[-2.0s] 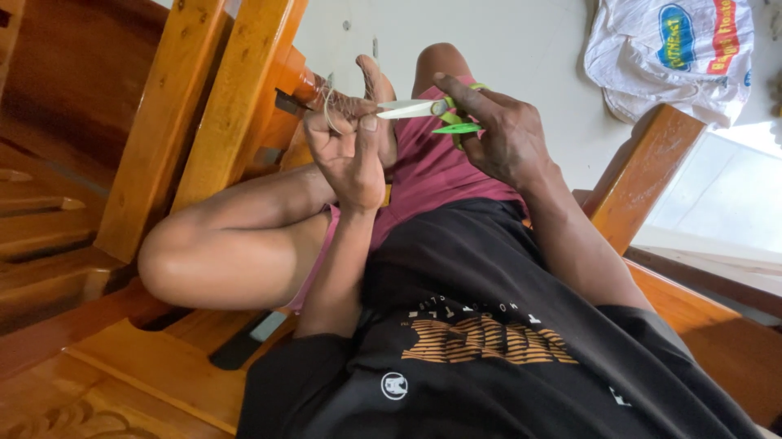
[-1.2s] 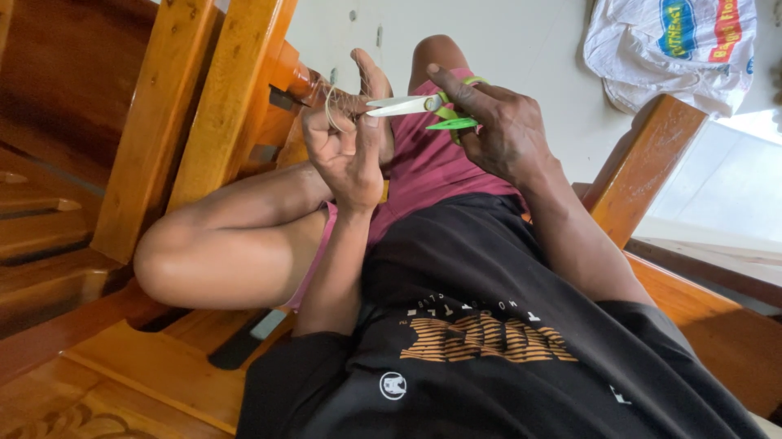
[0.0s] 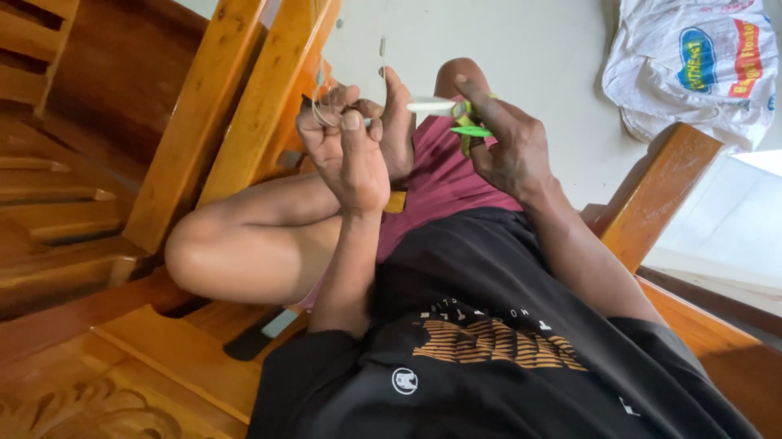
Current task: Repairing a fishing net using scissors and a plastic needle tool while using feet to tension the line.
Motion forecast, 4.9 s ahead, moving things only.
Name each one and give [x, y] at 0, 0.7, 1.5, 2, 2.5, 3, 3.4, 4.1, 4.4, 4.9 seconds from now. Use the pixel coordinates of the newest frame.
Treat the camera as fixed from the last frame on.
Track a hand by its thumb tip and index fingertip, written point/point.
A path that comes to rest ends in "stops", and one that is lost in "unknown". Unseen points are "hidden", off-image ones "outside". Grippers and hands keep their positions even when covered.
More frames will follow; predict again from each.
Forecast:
fishing net with small sinkers: [325, 104] [367, 105] [368, 107] [369, 107] [364, 106] [366, 107] [364, 106] [353, 101] [358, 100] [364, 102]
left hand: [353, 118]/[342, 122] [397, 124]/[385, 128] [401, 128]/[388, 126] [404, 129]/[394, 131] [394, 126]/[383, 127] [396, 127]/[385, 133] [395, 127]/[385, 128] [367, 116]/[362, 112] [372, 118]/[369, 116] [382, 122]/[382, 121]

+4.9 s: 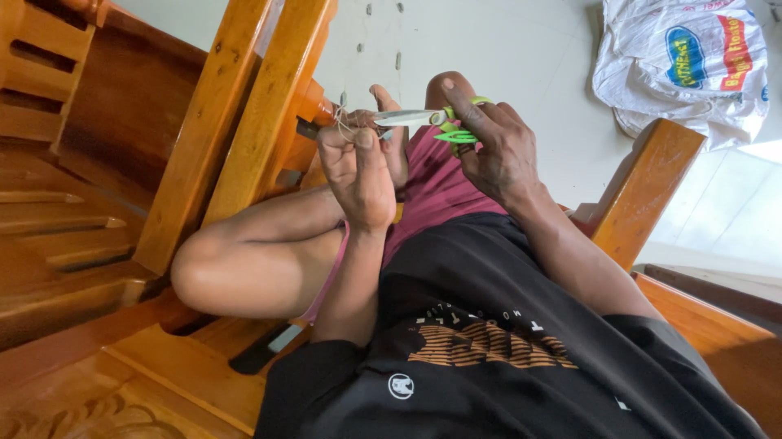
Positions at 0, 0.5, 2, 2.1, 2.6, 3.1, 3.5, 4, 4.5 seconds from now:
green-handled scissors: [437, 117] [440, 116] [226, 104] [221, 105] [247, 111] stops
green plastic netting needle: [459, 137] [463, 136] [255, 117] [248, 118] [369, 138] [459, 125] [520, 106] [557, 60] [469, 74]
fishing net with small sinkers: [348, 119] [352, 118] [127, 108] [123, 100] [221, 72] [375, 80] [417, 74] [359, 82] [382, 68]
left hand: [366, 137]/[367, 136] [370, 136]/[369, 140] [76, 171]/[94, 163] [73, 175]/[85, 165] [184, 129]/[185, 117] [430, 149]/[402, 101] [457, 152]/[434, 111] [400, 121]/[366, 104] [462, 146]/[401, 93]
right hand: [474, 139]/[450, 89] [476, 127]/[454, 87] [268, 127]/[259, 108] [262, 122]/[249, 100] [379, 152]/[386, 145] [446, 143]/[441, 129] [564, 93]/[558, 73] [601, 39]/[591, 18] [502, 49]/[482, 26]

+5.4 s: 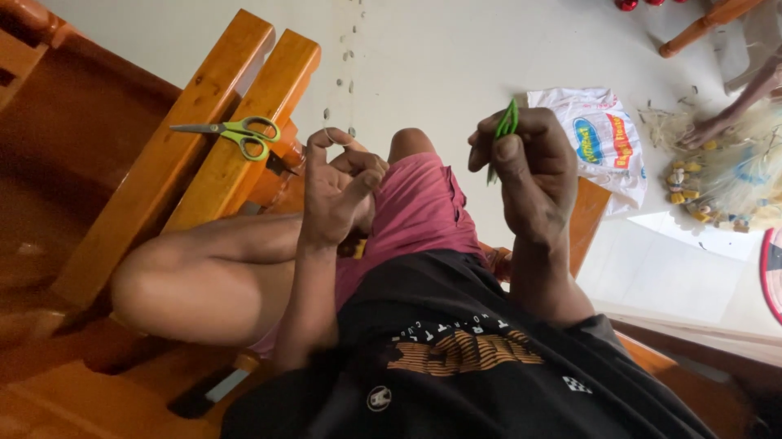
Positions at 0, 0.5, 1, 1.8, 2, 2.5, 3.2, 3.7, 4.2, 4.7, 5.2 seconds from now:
green plastic netting needle: [506, 124] [540, 128] [527, 128] [471, 120] [478, 114] [443, 125] [651, 100] [617, 181] [629, 182] [638, 186] [647, 184]
fishing net with small sinkers: [340, 116] [330, 120] [337, 121] [368, 129] [355, 130] [281, 105] [243, 97] [252, 94] [256, 97] [263, 97] [276, 105]
left hand: [381, 174]/[346, 134] [366, 173]/[333, 135] [375, 177]/[346, 144] [420, 187]/[385, 157] [399, 180]/[368, 158] [310, 152]/[276, 148] [253, 151]/[227, 156] [266, 154]/[239, 153] [271, 157]/[244, 155] [282, 157]/[254, 155] [320, 159]/[291, 156]
right hand: [506, 140]/[487, 126] [542, 139]/[517, 128] [526, 143]/[507, 135] [473, 135]/[456, 131] [479, 128]/[463, 127] [449, 137]/[444, 124] [715, 88]/[690, 61] outside/[766, 99] [775, 143]/[774, 85] [779, 156]/[751, 185] [699, 167]/[688, 191]

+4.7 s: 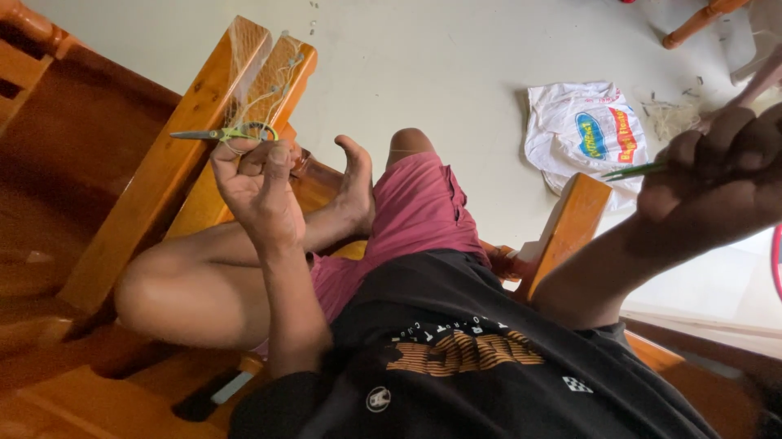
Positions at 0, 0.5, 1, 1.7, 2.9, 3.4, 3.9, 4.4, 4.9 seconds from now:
green plastic netting needle: [640, 169] [649, 166] [418, 154] [445, 148] [403, 133] [417, 149] stops
fishing net with small sinkers: [259, 90] [271, 98] [337, 130] [322, 132] [326, 127] [335, 136] stops
left hand: [279, 150]/[252, 149] [316, 151]/[288, 149] [388, 171]/[352, 157] [358, 163]/[335, 155] [349, 148]/[330, 153] [361, 160]/[337, 163] [362, 162]/[336, 175] [362, 167]/[336, 177] [360, 168]/[337, 178]
right hand: outside/[756, 163] [702, 147]/[691, 171] [387, 184]/[387, 147] [398, 159]/[397, 150] [360, 141]/[359, 134] [364, 154]/[363, 147] [363, 160]/[362, 156] stops

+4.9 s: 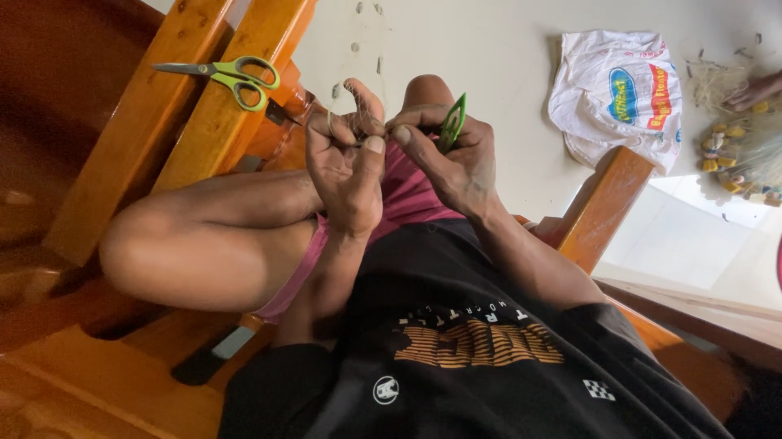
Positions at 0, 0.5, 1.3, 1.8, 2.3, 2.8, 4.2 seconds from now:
green plastic netting needle: [452, 123] [451, 126] [438, 137] [373, 117] [387, 88] [331, 154] [378, 108]
fishing net with small sinkers: [349, 100] [350, 100] [338, 99] [324, 79] [336, 53] [327, 43] [334, 73]
left hand: [381, 138]/[352, 148] [384, 136]/[352, 146] [369, 128]/[338, 138] [354, 122]/[319, 124] [367, 101]/[327, 111] [370, 101]/[339, 105] [364, 112]/[324, 116]
right hand: [390, 124]/[387, 121] [389, 128]/[387, 121] [383, 152]/[387, 110] [392, 119]/[385, 121] [410, 122]/[386, 49] [331, 170]/[324, 170] [374, 127]/[365, 88]

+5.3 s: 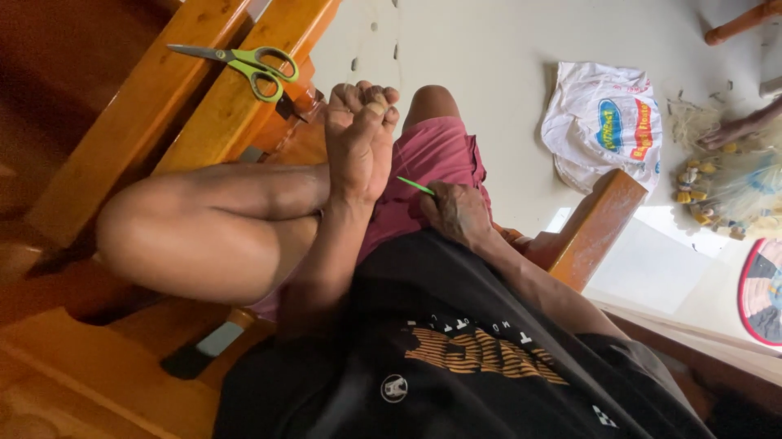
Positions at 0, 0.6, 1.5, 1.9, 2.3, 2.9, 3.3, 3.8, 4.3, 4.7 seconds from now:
green plastic netting needle: [420, 188] [424, 245] [407, 92] [396, 98] [351, 96] [466, 41] [514, 19] [590, 173] [466, 336] [464, 333]
fishing net with small sinkers: [362, 73] [324, 67] [334, 79] [343, 81] [348, 66] [331, 71] [330, 72] [329, 76] [324, 77] [316, 73]
left hand: [384, 107]/[356, 111] [349, 98]/[324, 97] [332, 97]/[322, 113] [331, 101]/[329, 106] [350, 101]/[345, 112] [322, 92]/[321, 100] [324, 94]/[322, 104] [327, 97]/[320, 110] [341, 93]/[317, 109] [341, 80]/[315, 106]
right hand: [425, 194]/[436, 203] [420, 240]/[402, 230] [429, 89]/[408, 53] [396, 98]/[398, 90] [362, 116]/[353, 68] [445, 94]/[453, 13] [504, 36]/[528, 76] [548, 170]/[539, 172] [436, 326]/[430, 325] [431, 318]/[418, 322]

